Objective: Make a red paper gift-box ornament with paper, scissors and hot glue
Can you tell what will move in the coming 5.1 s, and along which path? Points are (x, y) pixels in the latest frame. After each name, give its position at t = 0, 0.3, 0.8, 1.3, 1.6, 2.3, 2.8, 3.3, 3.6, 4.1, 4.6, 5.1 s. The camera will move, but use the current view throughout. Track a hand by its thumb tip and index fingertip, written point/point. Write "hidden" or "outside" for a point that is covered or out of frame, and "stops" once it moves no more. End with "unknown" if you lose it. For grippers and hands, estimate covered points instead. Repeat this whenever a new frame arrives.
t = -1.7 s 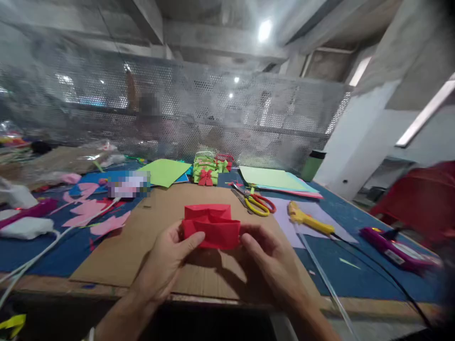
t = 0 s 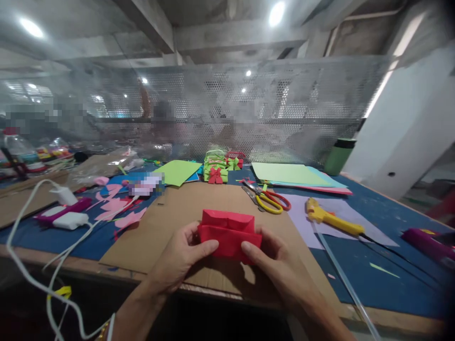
folded red paper box: (228, 236) (233, 245) (232, 252) (231, 252) (233, 255) (229, 262) (228, 258) (228, 257) (231, 259) stops
left hand: (221, 242)/(221, 228) (225, 243)/(230, 229) (227, 240)/(230, 230) (230, 240)/(228, 232) (231, 243)/(230, 235) (213, 249)/(221, 237) (224, 241)/(222, 232) (222, 241)/(224, 235) (230, 242)/(234, 242) (235, 246)/(236, 254) (236, 245)/(234, 255) (234, 242)/(233, 256)
right hand: (243, 241)/(238, 238) (242, 243)/(245, 246) (239, 243)/(240, 242) (238, 243)/(241, 244) (243, 237)/(244, 241) (251, 252)/(236, 252) (251, 250)/(235, 230) (239, 243)/(239, 257) (242, 244)/(246, 258) (241, 242)/(248, 257) (238, 240)/(244, 257) (239, 241)/(244, 259)

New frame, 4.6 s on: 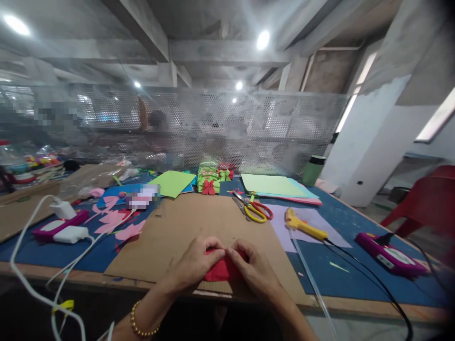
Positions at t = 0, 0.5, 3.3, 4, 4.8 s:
folded red paper box: (222, 266) (224, 265) hidden hidden (219, 251)

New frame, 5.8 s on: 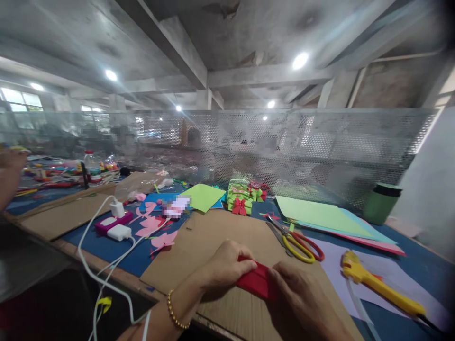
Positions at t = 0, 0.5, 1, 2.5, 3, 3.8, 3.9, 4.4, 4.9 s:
folded red paper box: (257, 280) (258, 279) (257, 282) (258, 275) (259, 280) (258, 282) (259, 281) (256, 270) (264, 277)
left hand: (254, 267)/(256, 277) (259, 267)/(262, 275) (257, 267)/(256, 277) (259, 271)/(259, 275) (260, 274)/(256, 280) (261, 272)/(261, 277) (262, 275)/(263, 275) (249, 266)/(252, 248) (259, 279)/(258, 248)
right hand: (268, 267)/(273, 289) (262, 266)/(269, 291) (268, 269)/(276, 292) (269, 264)/(272, 280) (270, 266)/(271, 281) (266, 268)/(265, 280) (267, 266)/(270, 283) (269, 269)/(264, 261) (278, 262)/(271, 264)

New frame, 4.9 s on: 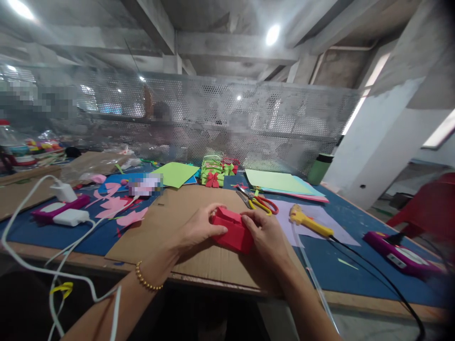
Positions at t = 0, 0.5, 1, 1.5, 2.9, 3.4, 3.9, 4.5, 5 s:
folded red paper box: (232, 230) (234, 228) (235, 229) (232, 224) (229, 224) (232, 225) (226, 211) (224, 217) (223, 215)
left hand: (228, 232)/(228, 209) (224, 219)/(223, 214) (225, 221)/(224, 228) (223, 215)/(220, 226) (226, 238)/(218, 240) (224, 239)/(217, 241) (218, 221)/(214, 224) (215, 233)/(209, 233) (212, 227)/(212, 228)
right hand: (244, 216)/(239, 219) (246, 214)/(242, 216) (246, 215)/(241, 218) (255, 208)/(248, 210) (240, 225)/(235, 233) (241, 226)/(236, 231) (260, 212)/(255, 212) (240, 229)/(242, 233) (240, 228)/(242, 234)

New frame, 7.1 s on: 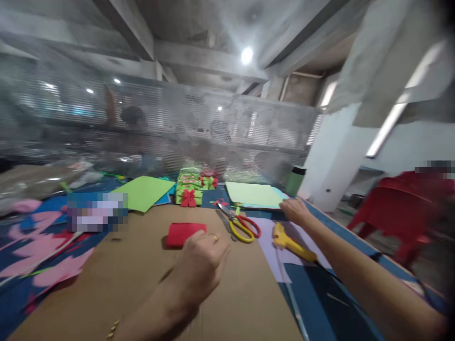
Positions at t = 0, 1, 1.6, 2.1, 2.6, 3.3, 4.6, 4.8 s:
large red paper sheet: hidden (259, 196) (262, 180) (244, 216) outside (166, 323) (150, 325) (149, 324)
left hand: (223, 247)/(227, 255) (229, 263)/(227, 277) (229, 262)/(228, 274) (192, 211)/(194, 197) outside outside outside outside
right hand: (279, 213)/(279, 207) (275, 192)/(276, 186) (285, 168)/(286, 171) (301, 272)/(295, 278) (262, 294)/(259, 301) outside outside outside

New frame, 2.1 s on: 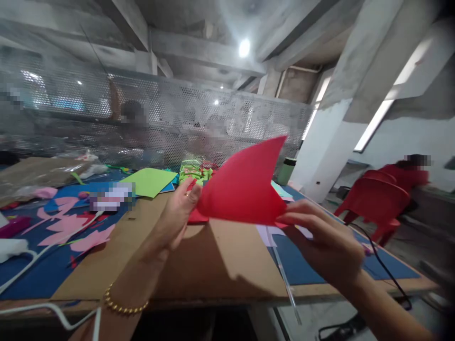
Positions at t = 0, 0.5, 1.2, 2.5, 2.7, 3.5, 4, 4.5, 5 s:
large red paper sheet: (243, 188) (201, 271) (188, 263) (176, 265) (175, 265) (166, 255) (170, 246) (172, 247) (174, 248)
left hand: (205, 185)/(202, 179) (141, 318)/(163, 320) (139, 285)/(136, 277) (109, 305)/(136, 297) (107, 301)/(134, 294) (194, 251)/(188, 254) (177, 228)/(171, 235) stops
right hand: (282, 221)/(278, 223) (256, 245)/(254, 251) (246, 317)/(237, 273) (226, 303)/(216, 288) (245, 293)/(230, 288) (211, 242)/(206, 239) (221, 263)/(223, 237) (214, 278)/(215, 252) (220, 275)/(219, 253)

